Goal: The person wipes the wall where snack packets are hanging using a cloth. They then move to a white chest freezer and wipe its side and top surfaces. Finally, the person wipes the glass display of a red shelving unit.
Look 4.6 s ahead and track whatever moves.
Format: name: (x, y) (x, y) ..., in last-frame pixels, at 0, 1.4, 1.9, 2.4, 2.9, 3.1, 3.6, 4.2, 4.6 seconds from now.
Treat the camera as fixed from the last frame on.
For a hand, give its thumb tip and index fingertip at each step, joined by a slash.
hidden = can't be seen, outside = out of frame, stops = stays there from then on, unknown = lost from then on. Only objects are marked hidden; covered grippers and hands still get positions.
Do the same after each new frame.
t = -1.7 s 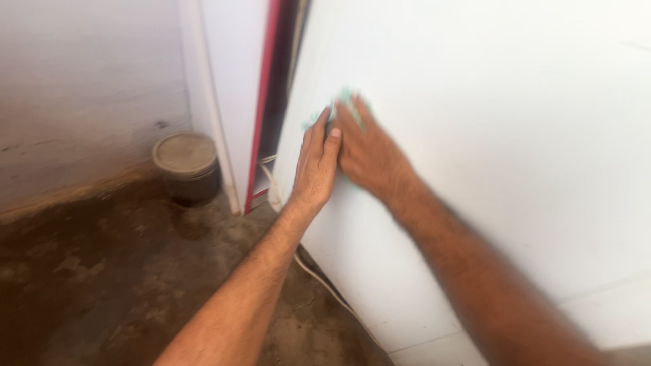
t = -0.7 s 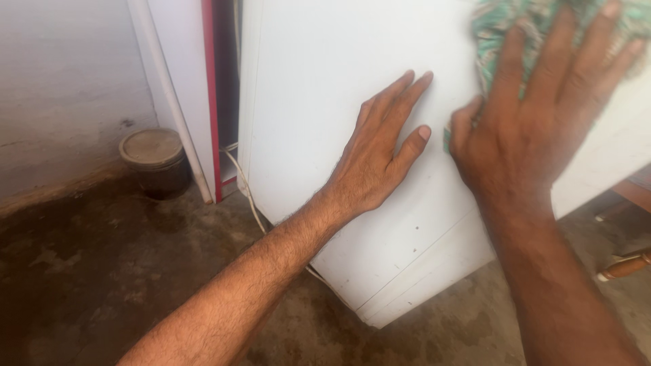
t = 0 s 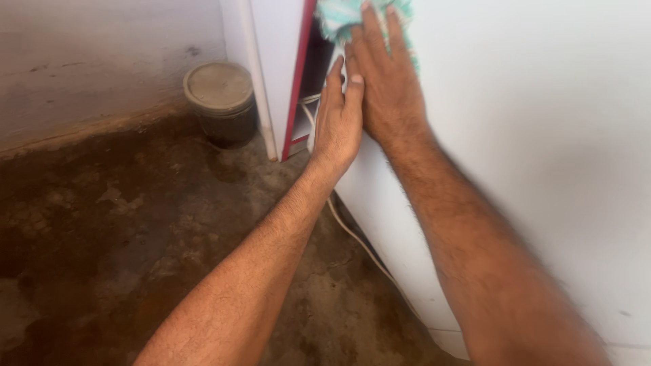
green and white striped cloth: (361, 18) outside (519, 218) hidden outside outside outside outside (603, 348)
left hand: (356, 76)/(336, 61) outside (612, 328)/outside unknown
right hand: (348, 73)/(353, 36) outside (515, 291)/(513, 254) unknown

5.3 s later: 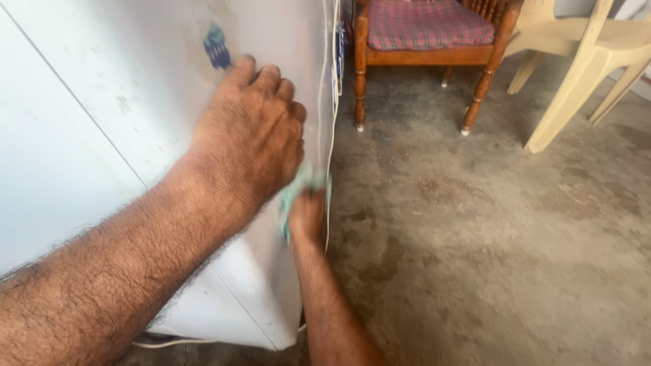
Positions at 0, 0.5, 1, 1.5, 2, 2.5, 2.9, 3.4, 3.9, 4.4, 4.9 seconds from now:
green and white striped cloth: (301, 193) (303, 129) outside outside (305, 40) outside outside outside outside outside outside
left hand: (270, 157)/(267, 119) (240, 105)/(247, 43) (303, 32)/outside (264, 31)/outside (319, 52)/outside outside outside (323, 22)/outside (337, 32)/(319, 0) (317, 20)/outside (312, 16)/outside
right hand: (287, 166)/(307, 153) (288, 86)/(303, 83) outside outside (297, 48)/(299, 60) outside outside outside outside (308, 0)/outside outside

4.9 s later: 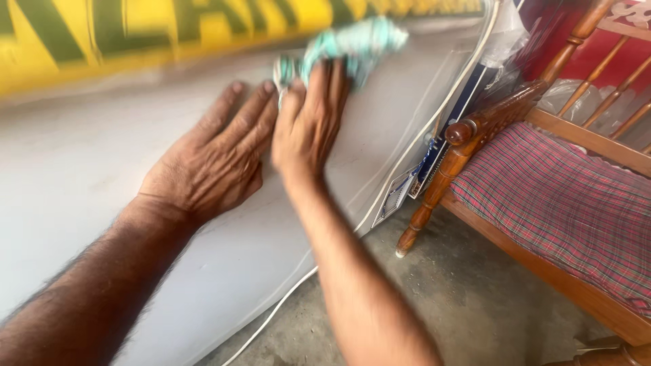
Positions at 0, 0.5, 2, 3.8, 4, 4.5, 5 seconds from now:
green and white striped cloth: (341, 51) (350, 50) (242, 209) (317, 241) (331, 203) (328, 221) (379, 141)
left hand: (260, 160)/(273, 109) (258, 155)/(274, 103) (175, 307)/(187, 254) (297, 207)/(311, 188) (300, 207)/(312, 192) (306, 211)/(321, 192) (320, 199)/(345, 166)
right hand: (308, 96)/(323, 70) (337, 72)/(356, 52) (167, 255)/(213, 231) (333, 231)/(320, 232) (336, 199)/(330, 197) (315, 215)/(326, 208) (353, 158)/(365, 137)

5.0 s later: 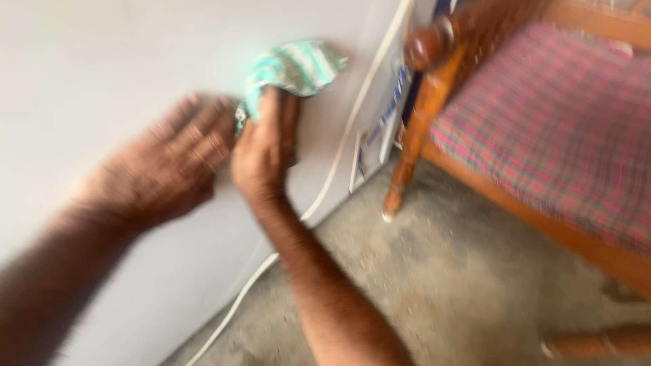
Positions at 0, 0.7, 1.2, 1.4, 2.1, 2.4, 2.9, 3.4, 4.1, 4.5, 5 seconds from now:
green and white striped cloth: (290, 76) outside outside outside outside (343, 63) (335, 193) (361, 131) (347, 180) (225, 296) (308, 173)
left hand: (215, 180)/(239, 125) (198, 167)/(226, 110) (220, 84)/(231, 19) outside outside outside (310, 90)/(319, 58) (297, 154)/(332, 119) (296, 148)/(319, 117) (278, 183)/(300, 159) (251, 201)/(271, 180)
right hand: (255, 110)/(265, 74) outside outside (265, 21)/outside outside (311, 71)/(340, 56) (360, 181)/(365, 182) (333, 138)/(351, 127) (334, 182)/(347, 179) (248, 262)/(250, 265) (330, 156)/(317, 151)

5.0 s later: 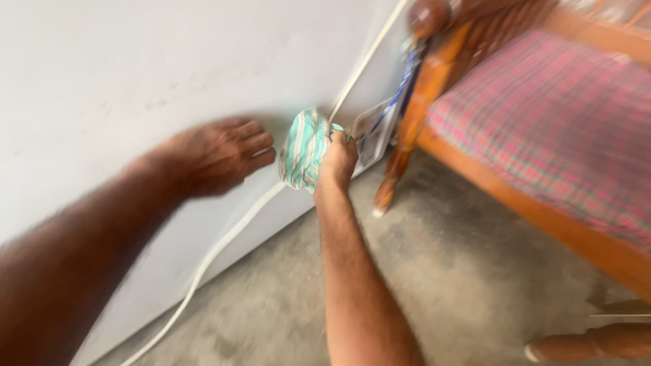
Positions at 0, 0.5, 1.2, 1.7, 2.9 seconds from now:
green and white striped cloth: (307, 148) (340, 29) (387, 12) (371, 23) outside
left hand: (247, 163)/(270, 145) (331, 44)/(334, 6) outside outside outside
right hand: (332, 131)/(319, 128) (345, 40)/(360, 4) outside outside outside

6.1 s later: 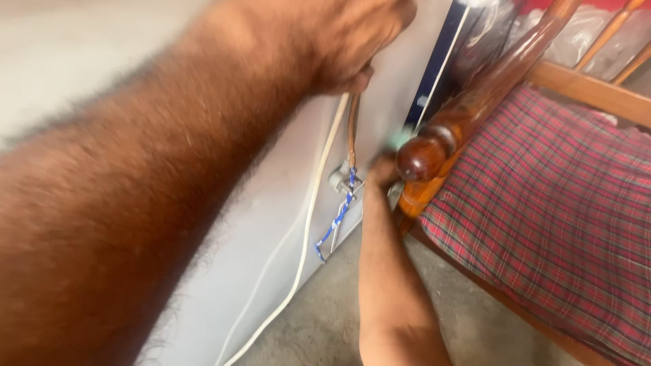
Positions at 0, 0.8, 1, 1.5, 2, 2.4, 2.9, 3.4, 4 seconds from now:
green and white striped cloth: (401, 140) (349, 230) (333, 256) (491, 89) (423, 163) (434, 129) (429, 184) (420, 194) (427, 188)
left hand: (332, 83)/(337, 34) (316, 92)/(318, 58) (324, 81)/(332, 45) (454, 74)/(482, 28) (438, 94)/(413, 85) (443, 91)/(427, 79) (438, 86)/(421, 78) (432, 94)/(414, 95) (433, 90)/(419, 94)
right hand: (391, 143)/(398, 139) (343, 227)/(356, 217) (326, 251)/(337, 229) (503, 121)/(528, 70) (419, 76)/(424, 88) (425, 79)/(423, 69) (434, 66)/(413, 88) (429, 69)/(419, 95) (432, 67)/(419, 100)

